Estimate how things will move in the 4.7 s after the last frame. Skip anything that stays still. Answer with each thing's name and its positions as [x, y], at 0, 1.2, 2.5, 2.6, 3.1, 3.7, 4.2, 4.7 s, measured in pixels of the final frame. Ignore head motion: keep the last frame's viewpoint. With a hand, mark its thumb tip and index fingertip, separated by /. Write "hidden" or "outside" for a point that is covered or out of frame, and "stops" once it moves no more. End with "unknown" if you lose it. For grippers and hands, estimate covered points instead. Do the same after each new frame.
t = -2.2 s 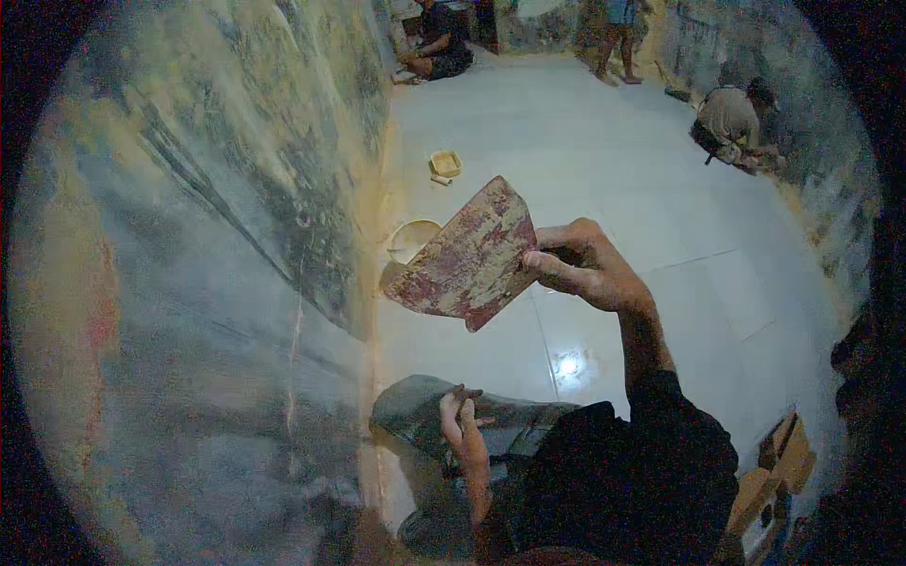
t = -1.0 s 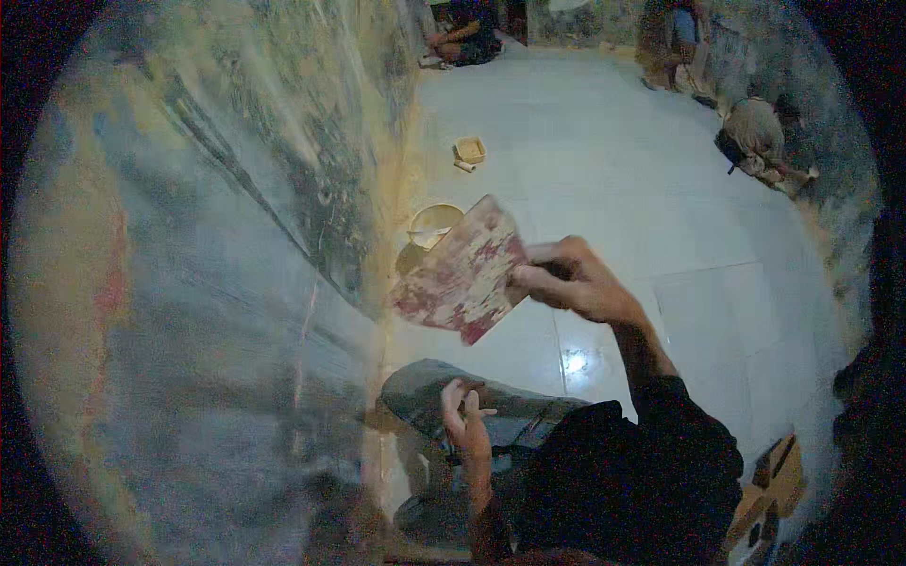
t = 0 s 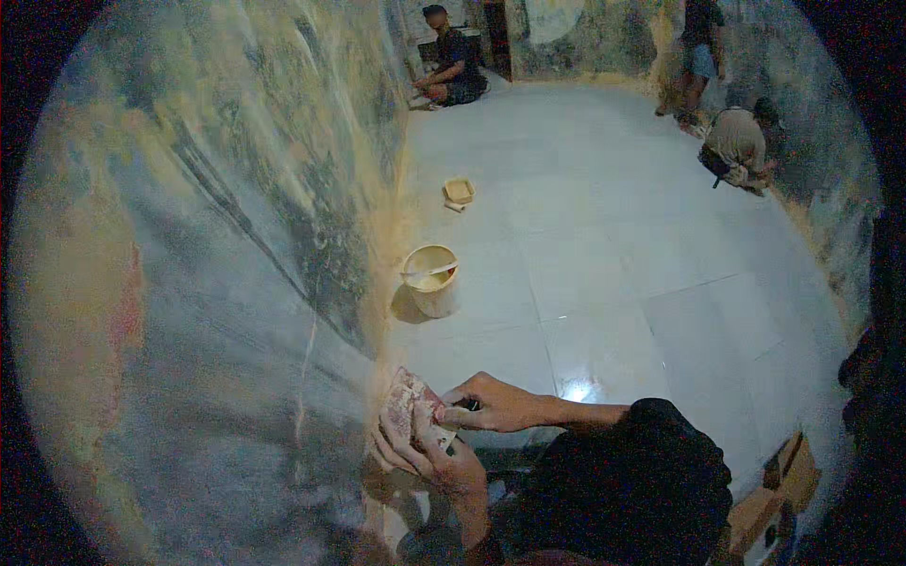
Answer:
red paint-crusted scraper: [413, 413] [408, 417] [408, 394] [404, 394] [402, 401] [392, 416] [260, 427] [255, 413]
left hand: [436, 420]/[420, 408] [430, 424]/[419, 409] [429, 408]/[423, 387] [429, 404]/[423, 384] [422, 408]/[412, 388] [418, 409]/[408, 395] [300, 429]/[267, 389] [291, 420]/[258, 376]
right hand: [441, 416]/[441, 413] [435, 426]/[424, 417] [431, 405]/[430, 400] [429, 408]/[426, 402] [429, 403]/[431, 405] [427, 396]/[427, 400] [288, 387]/[296, 409] [274, 368]/[280, 394]

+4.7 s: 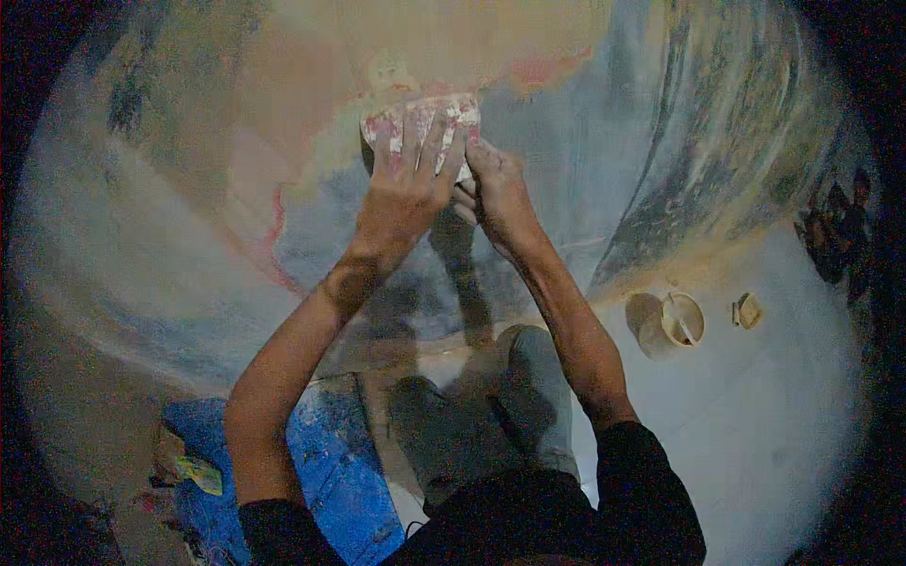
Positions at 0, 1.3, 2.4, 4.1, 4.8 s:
red paint-crusted scraper: [423, 137] [419, 135] [404, 142] [400, 145] [409, 151]
left hand: [433, 176]/[457, 129] [441, 163]/[452, 117] [400, 174]/[415, 131] [409, 187]/[420, 141] [426, 185]/[434, 145]
right hand: [471, 138]/[451, 155] [472, 123]/[464, 145] [428, 136]/[420, 163] [437, 145]/[424, 170] [452, 155]/[440, 167]

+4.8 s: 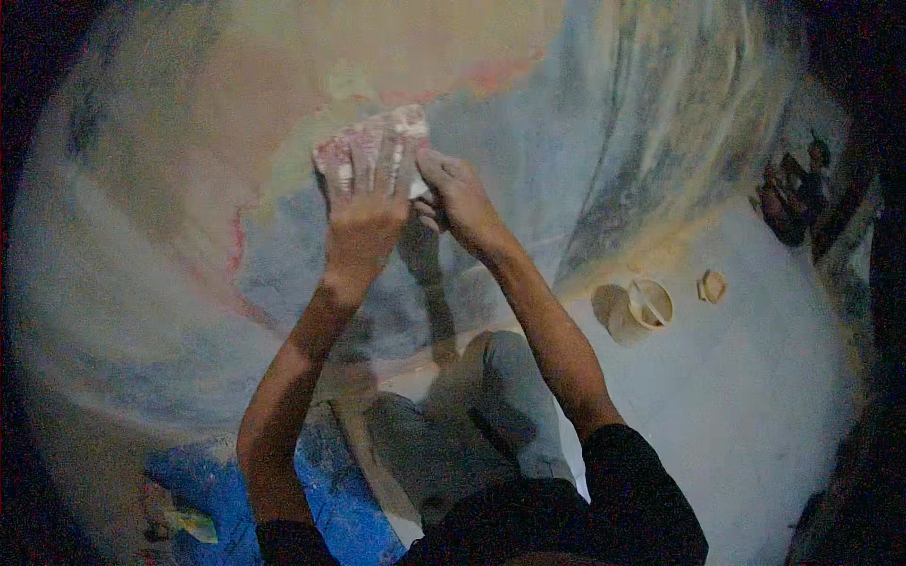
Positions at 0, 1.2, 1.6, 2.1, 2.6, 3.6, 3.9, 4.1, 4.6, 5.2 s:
red paint-crusted scraper: [374, 156] [387, 181] [390, 185] [387, 182] [393, 186] [374, 176] [382, 192] [388, 181] [594, 393] [452, 407]
left hand: [394, 192]/[401, 148] [409, 213]/[414, 168] [411, 211]/[417, 169] [410, 214]/[417, 167] [413, 216]/[420, 169] [376, 210]/[392, 166] [379, 222]/[393, 181] [381, 217]/[398, 173] [369, 382]/[378, 356] [425, 437]/[432, 414]
right hand: [423, 157]/[409, 171] [432, 177]/[429, 197] [431, 179]/[429, 199] [437, 177]/[427, 193] [441, 176]/[436, 195] [415, 172]/[415, 204] [423, 183]/[414, 215] [422, 179]/[406, 207] [568, 387]/[575, 386] [480, 400]/[492, 377]

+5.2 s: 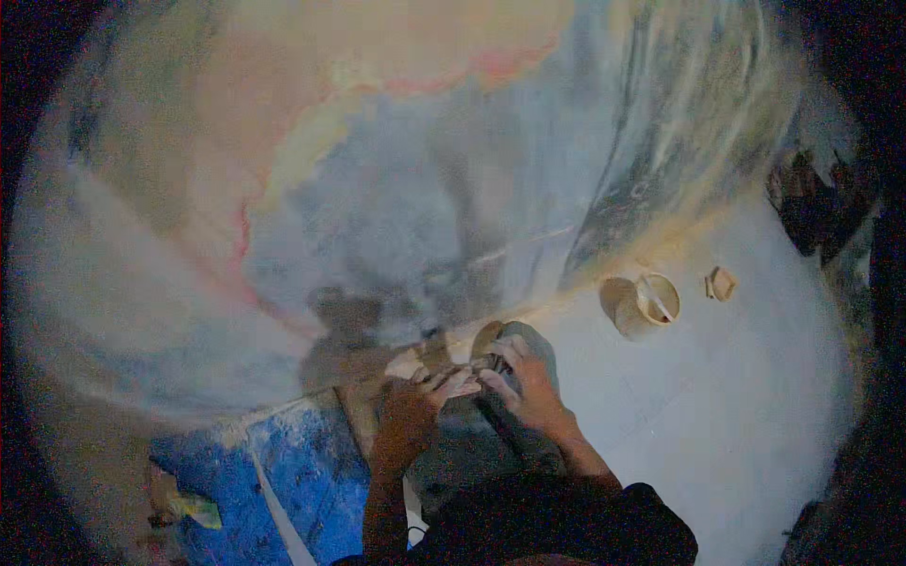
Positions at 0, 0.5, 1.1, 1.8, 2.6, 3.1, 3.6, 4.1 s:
red paint-crusted scraper: [460, 379] [435, 365] [412, 326] [434, 302] [397, 301] [506, 290] [554, 235] [534, 232]
left hand: [430, 410]/[440, 387] [442, 400]/[445, 361] [389, 341]/[385, 322] [420, 314]/[414, 299] [403, 329]/[381, 320] [501, 300]/[482, 282] [567, 238]/[535, 231] [543, 230]/[509, 215]
right hand: [490, 372]/[503, 348] [467, 380]/[466, 383] [450, 340]/[448, 333] [456, 296]/[455, 303] [426, 303]/[433, 319] [545, 285]/[528, 300] [583, 217]/[570, 246] [572, 214]/[561, 236]

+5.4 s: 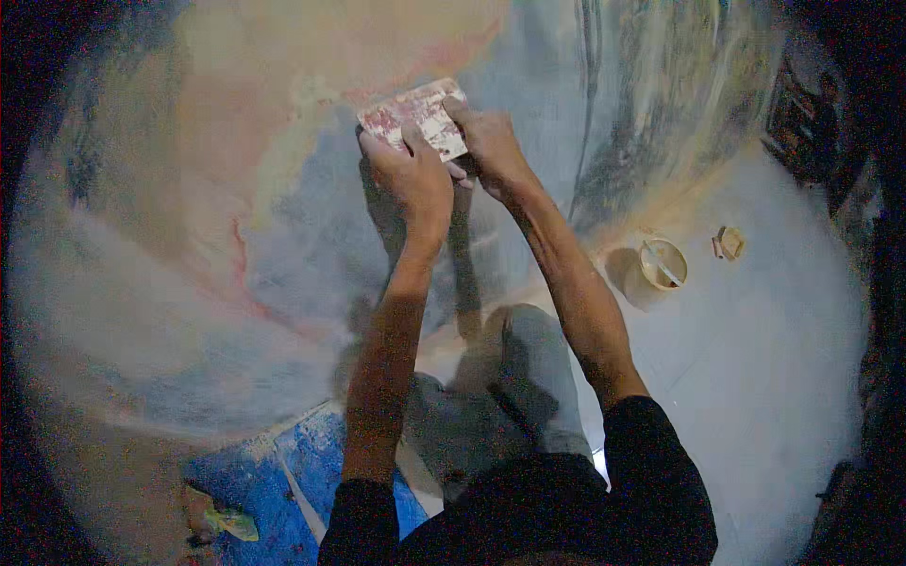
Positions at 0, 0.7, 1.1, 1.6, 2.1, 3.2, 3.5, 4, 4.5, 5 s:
left hand: [406, 118]/[385, 123] [396, 131]/[368, 128] [406, 129]/[385, 129] [408, 121]/[385, 123] [393, 122]/[374, 127] [410, 126]/[390, 129] [401, 128]/[370, 129] [411, 125]/[390, 125] [417, 121]/[388, 124] [414, 134]/[395, 140]

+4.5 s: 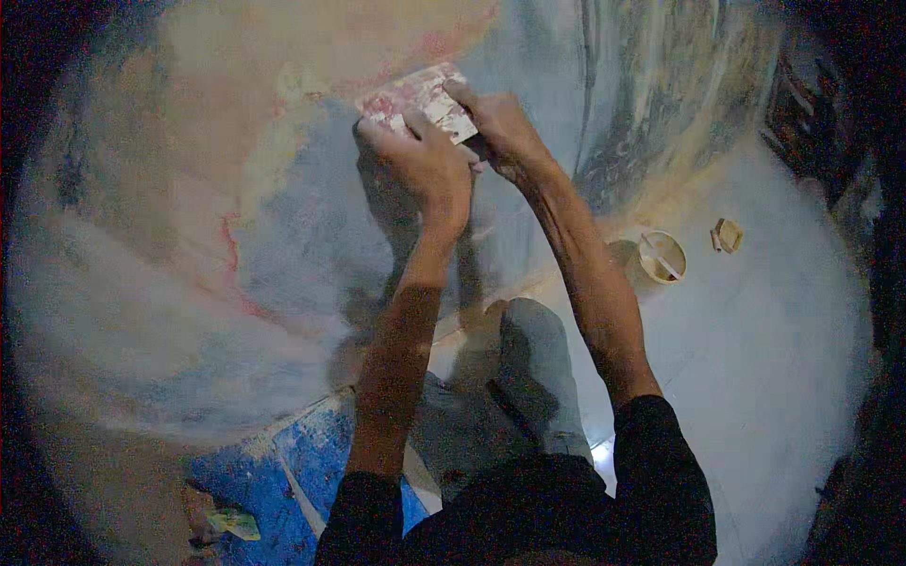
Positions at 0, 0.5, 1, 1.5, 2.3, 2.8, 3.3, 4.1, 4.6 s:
red paint-crusted scraper: [418, 109] [408, 124] [406, 116] [411, 114] [416, 112] [414, 120] [407, 110] [407, 105] [403, 121]
left hand: [413, 107]/[381, 110] [409, 121]/[388, 127] [401, 119]/[379, 125] [406, 117]/[381, 123] [410, 117]/[396, 124] [409, 118]/[385, 126] [394, 109]/[359, 113] [401, 120]/[374, 124] [390, 126]/[361, 129]

